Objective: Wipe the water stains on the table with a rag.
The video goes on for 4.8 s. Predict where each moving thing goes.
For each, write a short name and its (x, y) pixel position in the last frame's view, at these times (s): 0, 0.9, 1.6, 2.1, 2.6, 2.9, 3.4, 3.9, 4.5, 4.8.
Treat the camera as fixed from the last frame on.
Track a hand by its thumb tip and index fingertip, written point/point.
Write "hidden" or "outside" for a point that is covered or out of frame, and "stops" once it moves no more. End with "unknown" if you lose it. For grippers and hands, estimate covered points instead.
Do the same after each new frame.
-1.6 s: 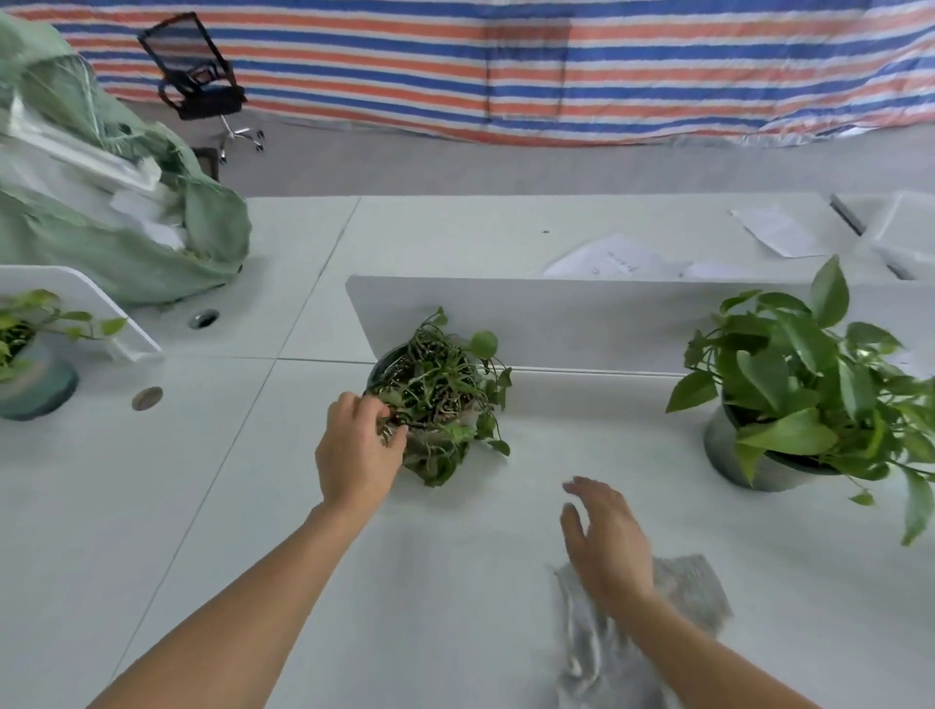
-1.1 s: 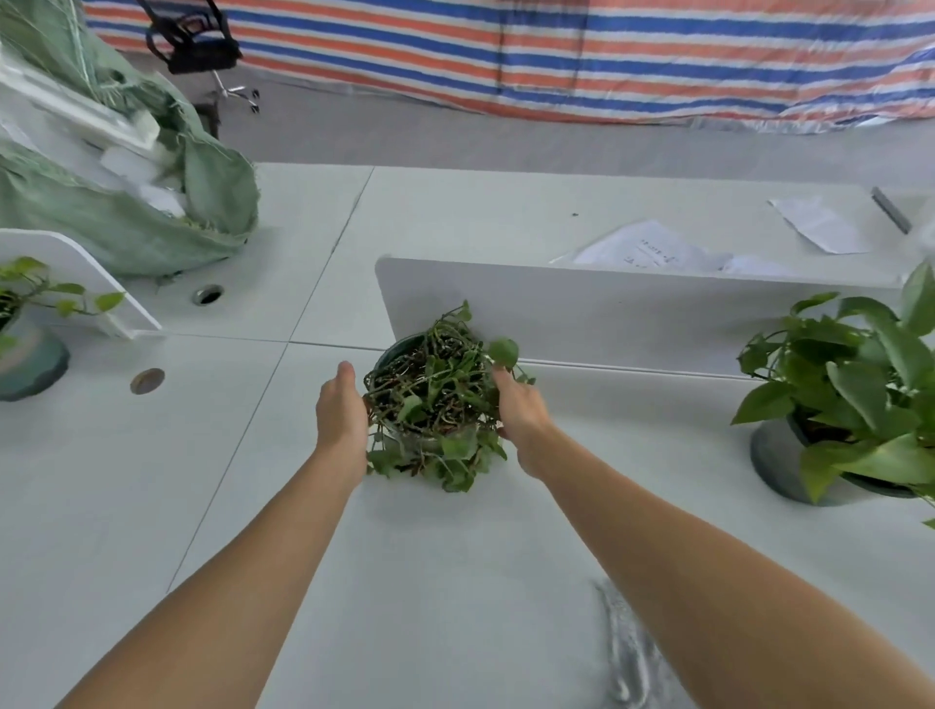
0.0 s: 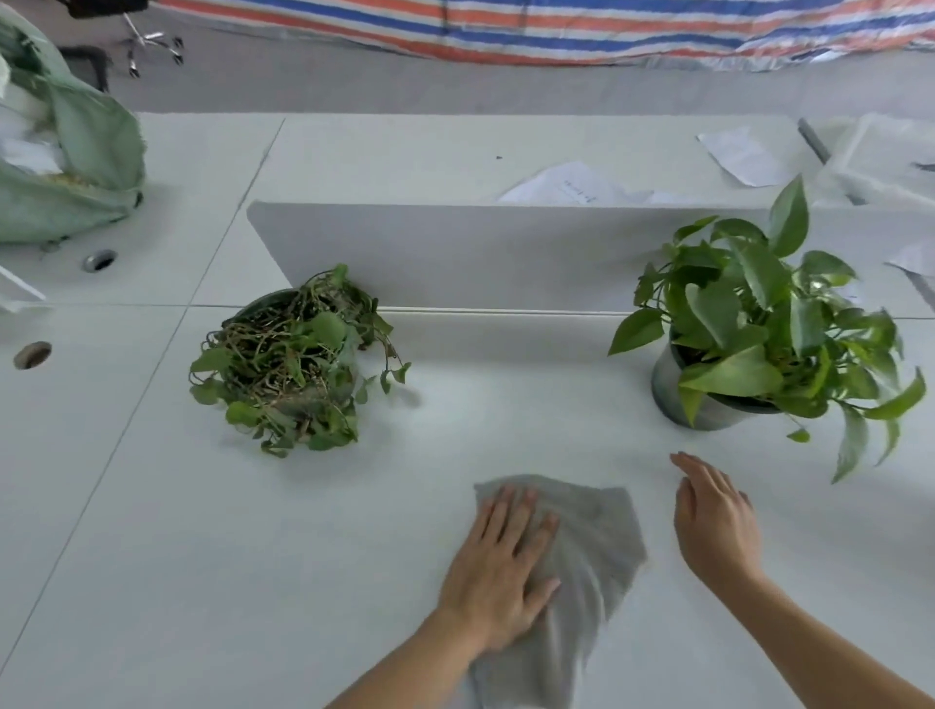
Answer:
bushy broad-leaved potted plant: (745, 336) (735, 333) (667, 341) stops
gray rag: (555, 577) (633, 524) (640, 532) (645, 528) (881, 452) (832, 356) (780, 353) (799, 377) (826, 387) (764, 449)
left hand: (550, 574)/(538, 520) (639, 464)/(649, 456) (604, 340)/(629, 339) (508, 451)/(506, 439) (585, 479)/(554, 446) (586, 478)/(556, 444) (584, 479)/(553, 449) (591, 474)/(556, 447) (590, 463)/(548, 451) (592, 466)/(551, 447)
right hand: (690, 487)/(676, 465) (819, 379)/(809, 382) (710, 447)/(700, 418) (606, 605)/(602, 555) (813, 443)/(867, 437) (850, 318)/(818, 335) (703, 352)/(738, 334) (742, 370)/(760, 343) (799, 382)/(827, 360) (742, 465)/(732, 419)

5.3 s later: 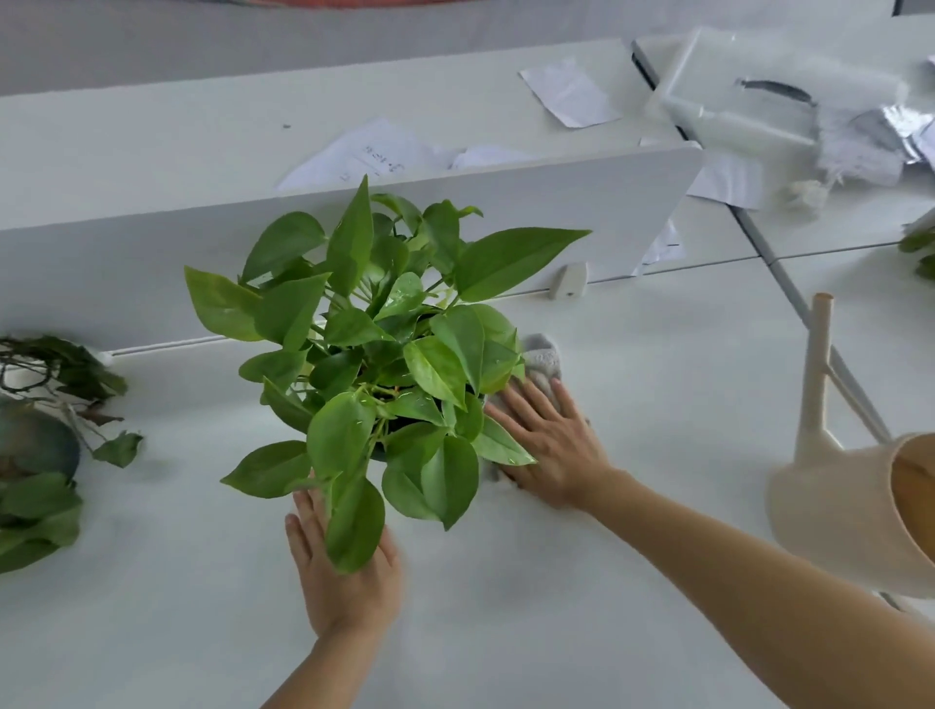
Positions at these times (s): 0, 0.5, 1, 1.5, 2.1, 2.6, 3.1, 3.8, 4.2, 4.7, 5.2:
gray rag: (526, 402) (555, 479) (634, 348) (702, 342) (680, 505) (750, 698) outside (459, 531) (233, 517) (309, 401) (552, 603)
left hand: (362, 516)/(332, 484) (362, 515)/(333, 489) (362, 514)/(341, 508) (362, 507)/(344, 509) (348, 539)/(343, 515) (199, 707)/(203, 650) outside outside outside outside/(86, 702) outside/(77, 694)
right hand: (497, 456)/(486, 404) (511, 535)/(527, 473) (570, 336)/(626, 317) (643, 337)/(682, 314) (627, 513)/(663, 462) outside/(730, 666) outside (381, 581)/(398, 508) (125, 596)/(131, 519) (209, 439)/(252, 385) (466, 668)/(505, 584)

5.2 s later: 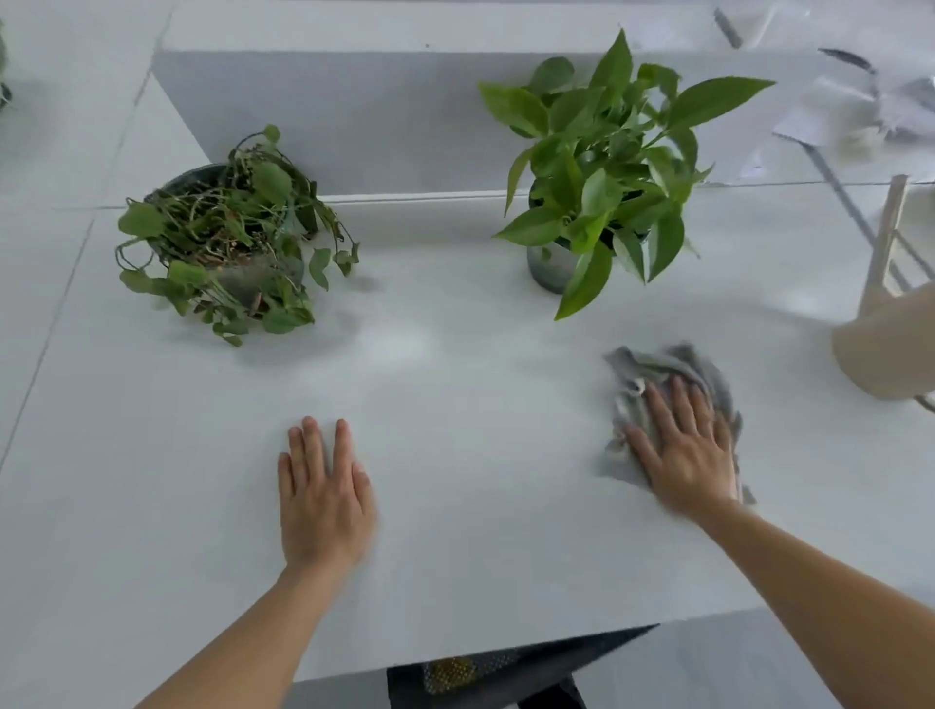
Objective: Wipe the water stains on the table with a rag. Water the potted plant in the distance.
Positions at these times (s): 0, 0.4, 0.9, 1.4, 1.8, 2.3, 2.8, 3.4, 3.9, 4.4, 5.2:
bushy broad-leaved potted plant: (596, 178) (596, 178) (596, 178) (596, 178) (596, 178) (596, 178) (596, 210) stops
gray rag: (672, 420) (525, 525) (727, 554) (911, 519) (874, 428) (743, 410) (743, 410) (743, 410) (800, 477) outside outside
left hand: (352, 466)/(334, 428) (380, 503)/(370, 462) (648, 592)/(647, 591) (867, 545)/(852, 596) (699, 421)/(698, 423) (493, 184)/(511, 211) (551, 180)/(561, 198) (578, 230)/(604, 252) (718, 425)/(730, 436) outside outside
right hand: (634, 427)/(652, 385) (501, 617)/(498, 549) (847, 667)/(789, 596) outside outside (720, 262)/(694, 282) (711, 209)/(663, 244) (758, 233)/(741, 266) (816, 424)/(820, 444) outside outside

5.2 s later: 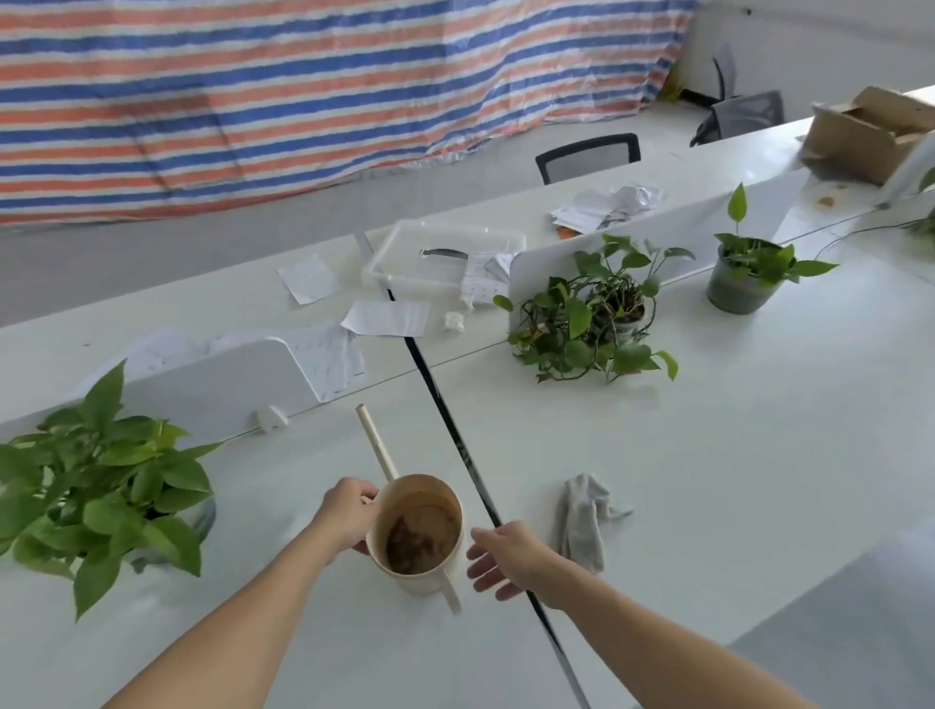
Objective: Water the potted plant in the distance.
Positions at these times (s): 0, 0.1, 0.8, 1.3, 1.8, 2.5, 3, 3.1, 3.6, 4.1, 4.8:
beige watering can: (416, 534) (424, 530) (644, 464) (748, 411) (762, 351) (765, 324) (772, 325) (773, 326) (775, 318) (778, 324) (787, 314)
left hand: (379, 504)/(386, 517) (383, 507)/(389, 519) (597, 453)/(613, 461) (700, 391)/(709, 397) (709, 323)/(723, 327) (710, 303)/(733, 303) (712, 306)/(736, 304) (714, 307)/(738, 306) (713, 300)/(736, 299) (713, 307)/(737, 307) (720, 301)/(746, 300)
right hand: (478, 533)/(472, 565) (477, 537)/(467, 571) (685, 455)/(681, 496) (793, 409)/(787, 436) (808, 342)/(804, 366) (798, 308)/(798, 334) (804, 310)/(803, 336) (806, 311)/(805, 338) (805, 301)/(801, 329) (809, 311)/(810, 338) (815, 301)/(815, 331)

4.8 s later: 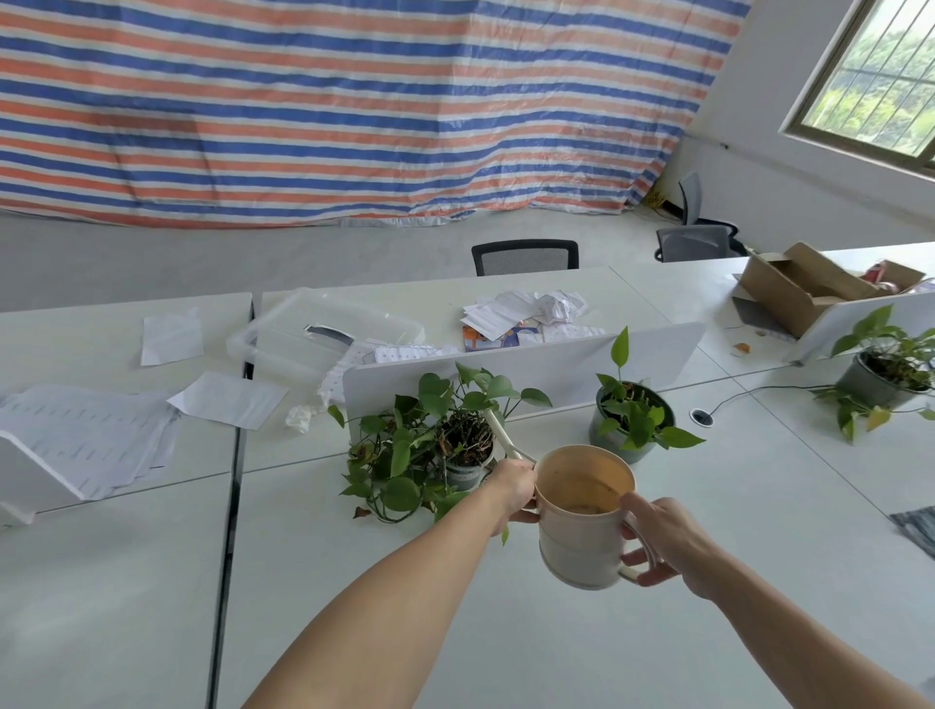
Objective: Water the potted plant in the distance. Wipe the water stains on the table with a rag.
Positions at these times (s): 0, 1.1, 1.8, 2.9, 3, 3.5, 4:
beige watering can: (583, 515) (581, 529) (644, 558) (665, 552) (671, 553) stops
left hand: (530, 474)/(553, 482) (537, 494)/(557, 500) (527, 597)/(534, 603) outside outside outside outside
right hand: (621, 501)/(617, 538) (625, 526)/(623, 563) (711, 595)/(695, 615) (710, 642)/(727, 624) (691, 669)/(728, 638) outside outside/(437, 698)

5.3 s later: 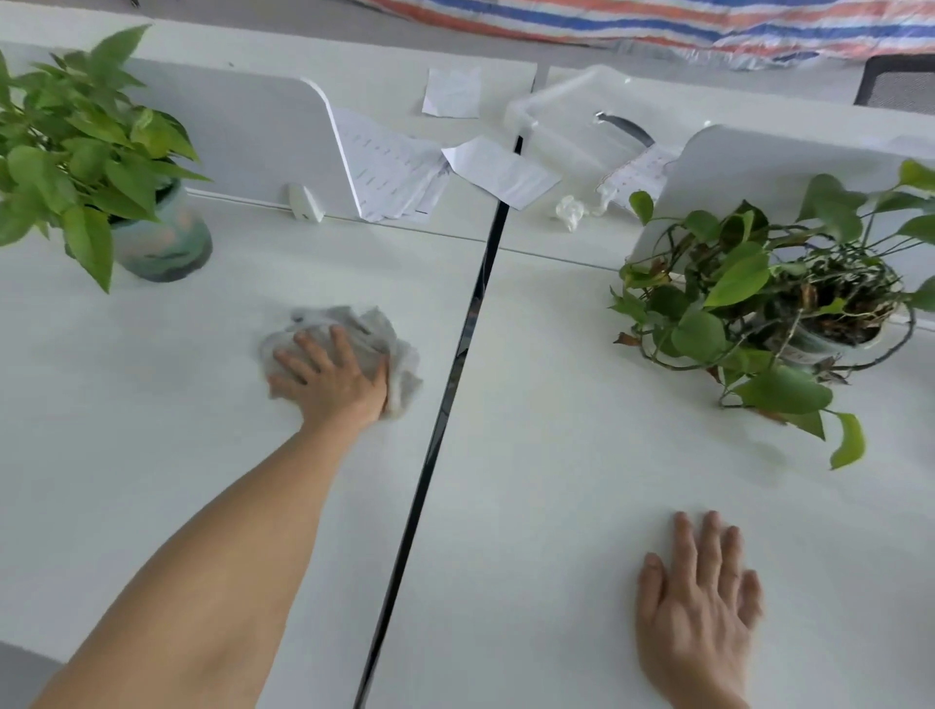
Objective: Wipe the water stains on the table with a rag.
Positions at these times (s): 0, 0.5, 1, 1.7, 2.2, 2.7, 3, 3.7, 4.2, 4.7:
gray rag: (343, 358) (323, 519) (407, 271) (335, 499) (535, 409) (661, 372) (621, 284) (684, 376) (571, 604) (839, 630)
left hand: (388, 356)/(331, 331) (363, 525)/(316, 493) (441, 275)/(396, 245) (345, 506)/(334, 470) (544, 439)/(547, 397) (658, 419)/(665, 402) (647, 325)/(643, 290) (691, 413)/(682, 364) (565, 639)/(551, 548) (828, 668)/(800, 577)
right hand: (654, 561)/(684, 523) (655, 557)/(676, 511) (589, 469)/(619, 452) (589, 483)/(617, 444) (822, 552)/(853, 520) (821, 556)/(845, 532) (819, 557)/(846, 535) (840, 551)/(857, 520) (918, 632)/(900, 567) outside

